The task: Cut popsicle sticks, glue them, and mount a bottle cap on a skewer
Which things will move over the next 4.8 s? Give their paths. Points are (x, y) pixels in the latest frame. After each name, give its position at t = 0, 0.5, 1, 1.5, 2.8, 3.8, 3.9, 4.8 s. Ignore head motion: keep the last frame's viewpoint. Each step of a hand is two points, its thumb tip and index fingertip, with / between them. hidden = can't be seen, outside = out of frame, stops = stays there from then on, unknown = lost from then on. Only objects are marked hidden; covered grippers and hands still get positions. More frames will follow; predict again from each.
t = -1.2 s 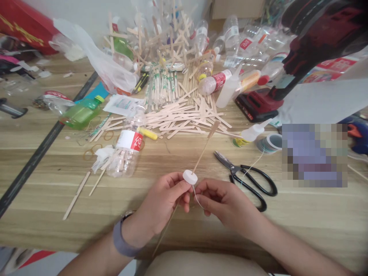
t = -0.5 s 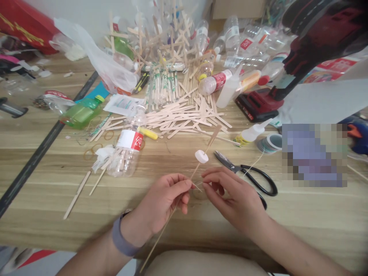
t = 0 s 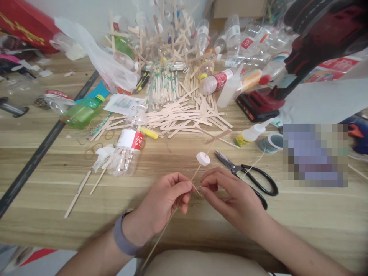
wooden skewer with popsicle-stick blades: (191, 179) (191, 180) (190, 179) (191, 179) (193, 181) (191, 175) (192, 176) (184, 185)
white bottle cap: (203, 159) (206, 151) (210, 146) (212, 144) (213, 146) (210, 138) (211, 139) (191, 166)
right hand: (204, 186)/(204, 193) (204, 188)/(203, 192) (200, 183)/(204, 191) (191, 188)/(198, 198) (195, 188)/(198, 192) (190, 202)/(186, 199) (187, 204)/(187, 200) (197, 188)/(191, 176)

